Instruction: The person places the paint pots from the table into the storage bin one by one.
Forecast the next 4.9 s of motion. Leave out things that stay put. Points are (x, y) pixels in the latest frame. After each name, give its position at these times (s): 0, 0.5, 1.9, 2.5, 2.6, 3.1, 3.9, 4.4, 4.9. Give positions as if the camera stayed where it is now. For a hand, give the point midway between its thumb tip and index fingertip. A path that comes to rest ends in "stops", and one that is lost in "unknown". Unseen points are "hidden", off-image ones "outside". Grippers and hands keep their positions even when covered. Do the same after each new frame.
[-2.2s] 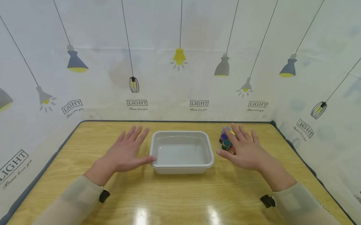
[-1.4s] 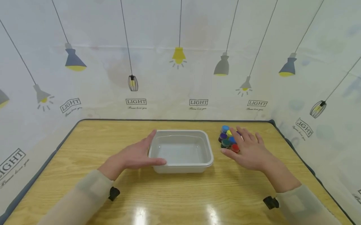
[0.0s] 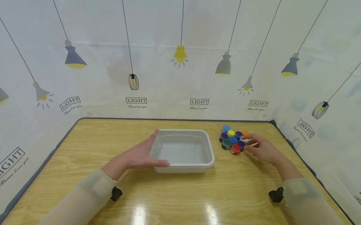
purple paint pot: (241, 146) (242, 146) (233, 132) (207, 129) (202, 129) (185, 130) (168, 138) (166, 147) (167, 147)
right hand: (240, 141) (238, 144) (229, 131) (205, 129) (201, 128) (184, 129) (169, 137) (167, 146) (168, 146)

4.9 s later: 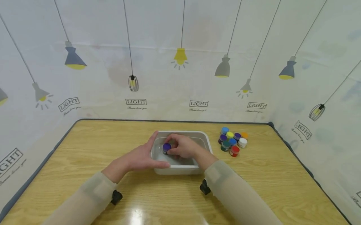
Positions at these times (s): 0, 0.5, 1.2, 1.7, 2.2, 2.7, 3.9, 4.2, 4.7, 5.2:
right hand: (168, 147) (165, 146) (165, 146) (168, 141) (186, 128) (214, 129) (233, 147) (232, 148) (232, 150) (231, 146)

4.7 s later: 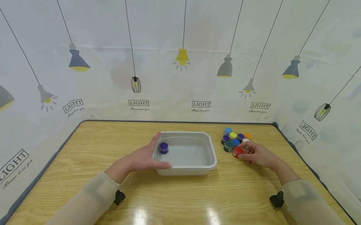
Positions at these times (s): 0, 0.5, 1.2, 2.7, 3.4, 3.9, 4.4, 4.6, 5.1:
red paint pot: (237, 152) (237, 148) (225, 140) (178, 142) (169, 150) (170, 155) (165, 155) stops
right hand: (235, 150) (234, 147) (223, 140) (178, 142) (170, 149) (172, 154) stops

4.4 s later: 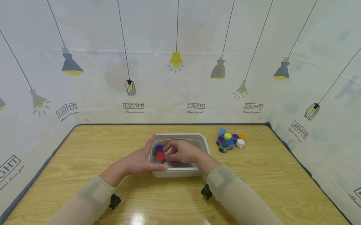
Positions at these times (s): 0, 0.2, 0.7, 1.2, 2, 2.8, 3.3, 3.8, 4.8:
right hand: (167, 154) (167, 154) (166, 155) (167, 153) (188, 137) (221, 137) (236, 140) (241, 141) (237, 142)

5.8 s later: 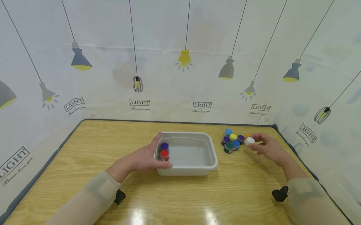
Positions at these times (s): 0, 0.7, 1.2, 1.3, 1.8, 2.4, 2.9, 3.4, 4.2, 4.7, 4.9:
white paint pot: (249, 142) (230, 134) (208, 138) (203, 138) (183, 142) (171, 143) (170, 148) (167, 154) (165, 160) stops
right hand: (245, 140) (228, 134) (207, 137) (203, 138) (183, 141) (171, 143) (170, 147) (168, 152) (167, 158) stops

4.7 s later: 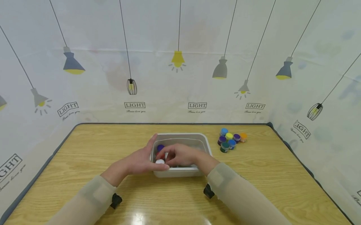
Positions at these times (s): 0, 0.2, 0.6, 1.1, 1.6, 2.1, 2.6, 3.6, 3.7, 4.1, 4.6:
right hand: (162, 161) (162, 161) (163, 159) (174, 144) (205, 132) (228, 135) (239, 137) stops

